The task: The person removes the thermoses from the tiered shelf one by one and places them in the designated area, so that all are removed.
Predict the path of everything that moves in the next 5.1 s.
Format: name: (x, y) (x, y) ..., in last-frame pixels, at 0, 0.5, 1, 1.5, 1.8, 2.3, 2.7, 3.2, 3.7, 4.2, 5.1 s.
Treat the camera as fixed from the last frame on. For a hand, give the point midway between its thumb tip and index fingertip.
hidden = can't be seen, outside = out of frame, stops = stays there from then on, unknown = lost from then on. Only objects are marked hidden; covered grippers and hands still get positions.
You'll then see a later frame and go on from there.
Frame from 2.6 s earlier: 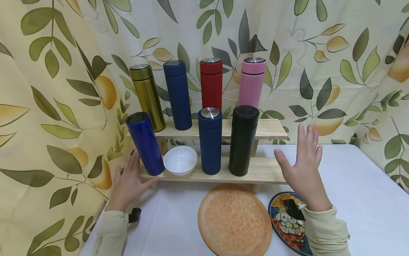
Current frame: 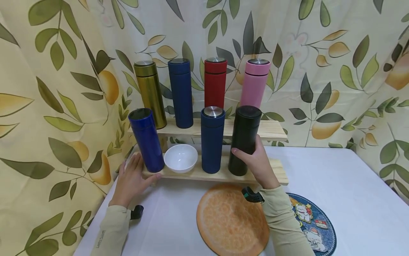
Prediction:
black thermos: (243, 140) (243, 141) (252, 142) (271, 137) (290, 134) (306, 138) (313, 137) (312, 133) (305, 129) (296, 130) (298, 132)
right hand: (246, 139) (245, 139) (253, 139) (269, 136) (285, 132) (301, 133) (310, 133) (310, 128) (304, 127) (297, 129) (302, 129)

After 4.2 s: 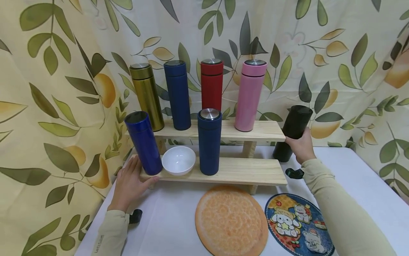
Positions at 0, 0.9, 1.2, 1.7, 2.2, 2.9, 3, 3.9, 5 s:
right hand: (296, 129) (300, 129) (318, 118) (326, 102) (294, 101) (235, 124) (231, 126) (212, 138) (216, 144)

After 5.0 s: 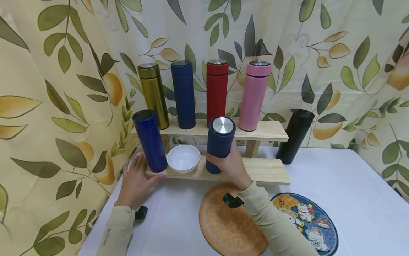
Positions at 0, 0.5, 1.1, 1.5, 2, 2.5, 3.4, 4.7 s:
matte navy thermos with shiny steel lid: (219, 145) (231, 145) (259, 142) (269, 143) (286, 144) (305, 143) (333, 143) (323, 138)
right hand: (220, 143) (231, 144) (257, 141) (267, 140) (284, 140) (302, 138) (332, 133) (323, 132)

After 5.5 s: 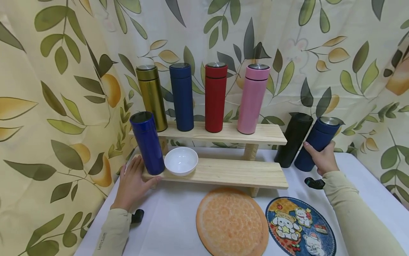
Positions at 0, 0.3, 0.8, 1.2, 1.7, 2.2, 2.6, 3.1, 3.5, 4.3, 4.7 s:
right hand: (320, 139) (322, 144) (319, 146) (326, 143) (354, 114) (334, 91) (295, 92) (242, 101) (202, 115) (167, 127) (155, 128)

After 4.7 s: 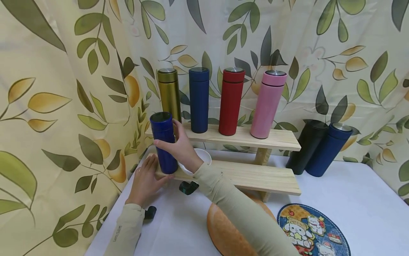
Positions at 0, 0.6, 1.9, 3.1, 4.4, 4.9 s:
glossy royal blue thermos: (165, 142) (165, 142) (183, 127) (247, 134) (323, 148) (355, 153)
right hand: (172, 128) (167, 135) (185, 121) (248, 125) (324, 136) (357, 138)

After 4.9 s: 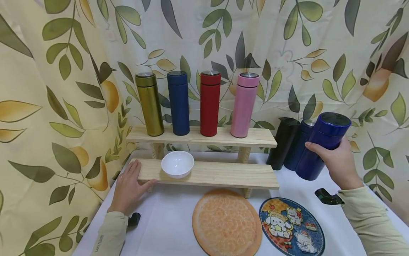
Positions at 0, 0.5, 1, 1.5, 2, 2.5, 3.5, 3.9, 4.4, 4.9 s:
glossy royal blue thermos: (321, 146) (333, 151) (332, 152) (328, 148) (325, 145) (321, 146) (321, 147) (317, 152) stops
right hand: (323, 133) (331, 139) (339, 143) (338, 142) (335, 140) (332, 141) (332, 138) (349, 114) (324, 86) (293, 76)

